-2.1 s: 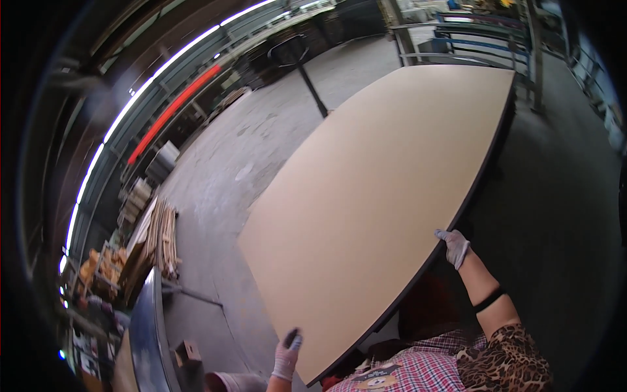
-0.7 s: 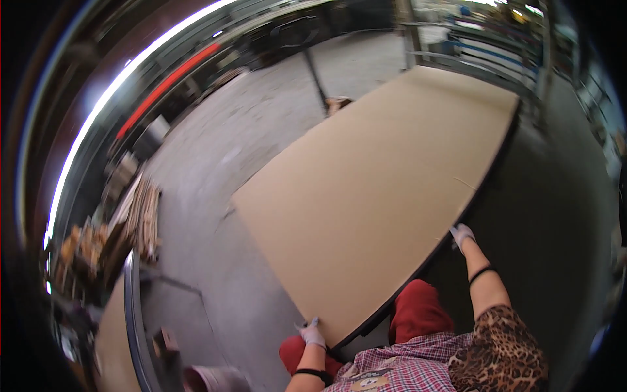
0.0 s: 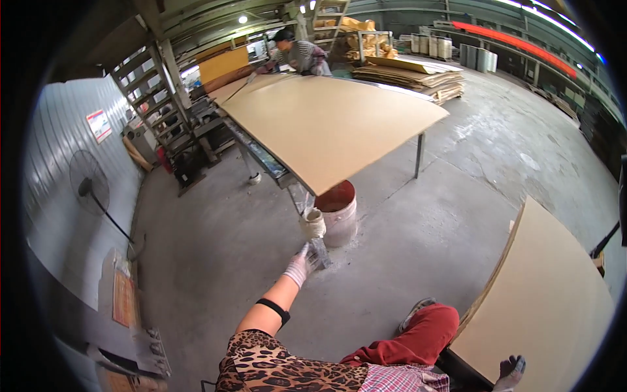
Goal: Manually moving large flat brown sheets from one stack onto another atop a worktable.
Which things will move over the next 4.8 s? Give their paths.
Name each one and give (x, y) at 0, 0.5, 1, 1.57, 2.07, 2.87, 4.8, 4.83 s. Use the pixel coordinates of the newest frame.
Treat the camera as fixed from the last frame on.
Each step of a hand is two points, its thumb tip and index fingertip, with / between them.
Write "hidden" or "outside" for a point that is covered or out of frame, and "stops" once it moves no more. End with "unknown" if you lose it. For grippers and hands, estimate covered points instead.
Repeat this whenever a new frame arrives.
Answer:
large flat brown sheet: (318, 118) (349, 131) (453, 175) (575, 304) (567, 304) (563, 296) (548, 292) (548, 292)
large flat brown sheet: hidden hidden (326, 84) (326, 84) (326, 84) (326, 84) (376, 139) (382, 141)
left hand: (306, 243)/(313, 246) (333, 179)/(344, 181) (353, 184)/(368, 182) (443, 335)/(447, 340) (470, 260)/(468, 248) (490, 253)/(485, 252) (419, 220)/(417, 219) (431, 229)/(431, 229)
right hand: (520, 361)/(518, 356) (483, 334)/(481, 332) (562, 280)/(562, 274) unknown

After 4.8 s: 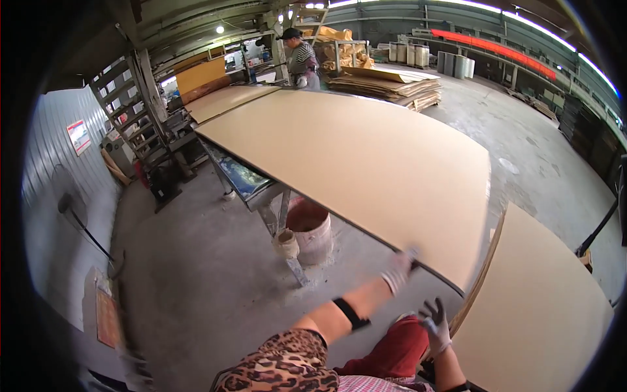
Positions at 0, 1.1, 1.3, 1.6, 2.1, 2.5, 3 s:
large flat brown sheet: (362, 162) (562, 342) (562, 347) (562, 354) (559, 343) (559, 343) (546, 325)
left hand: (414, 248)/(414, 247) (438, 316)/(442, 301) (430, 286)/(427, 270) (421, 289)/(411, 277) (446, 302)/(448, 292) (448, 317)/(453, 303) (385, 285)/(382, 283)
right hand: (433, 314)/(435, 302) outside/(540, 391) outside outside outside outside outside

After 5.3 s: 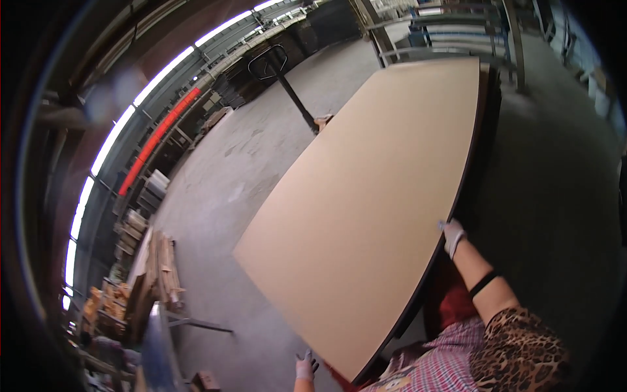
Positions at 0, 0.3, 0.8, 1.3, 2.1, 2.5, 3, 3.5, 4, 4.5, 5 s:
large flat brown sheet: (367, 196) (361, 201) (366, 192) (343, 217) (343, 217) (343, 217) (343, 217) (343, 217) hidden hidden hidden
large flat brown sheet: hidden hidden hidden outside outside outside (190, 380) (275, 274) (351, 221) (357, 207) (370, 192)
left hand: (304, 352)/(294, 352) (308, 335)/(297, 327) (323, 323)/(305, 317) (318, 331)/(292, 331) outside outside outside/(241, 387) outside (296, 362)/(280, 357) (302, 348)/(294, 342) (326, 325)/(310, 322)
right hand: (435, 221)/(435, 219) (438, 222)/(439, 220) (438, 217)/(439, 217) (394, 244)/(390, 244) (323, 380)/(320, 376) (359, 346)/(358, 344) (273, 329)/(268, 325) (442, 14)/(433, 22) (434, 199)/(431, 203) (443, 219)/(443, 217) (441, 219)/(443, 222)

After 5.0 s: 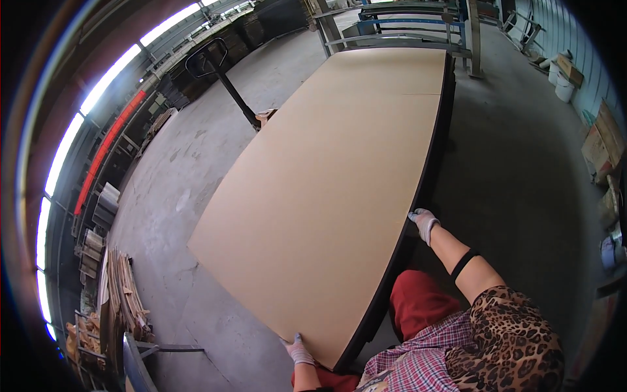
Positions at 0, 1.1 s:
large flat brown sheet: (328, 191) (281, 293)
left hand: (299, 333)/(282, 332) outside
right hand: (407, 212)/(409, 215) (344, 332)/(345, 332)

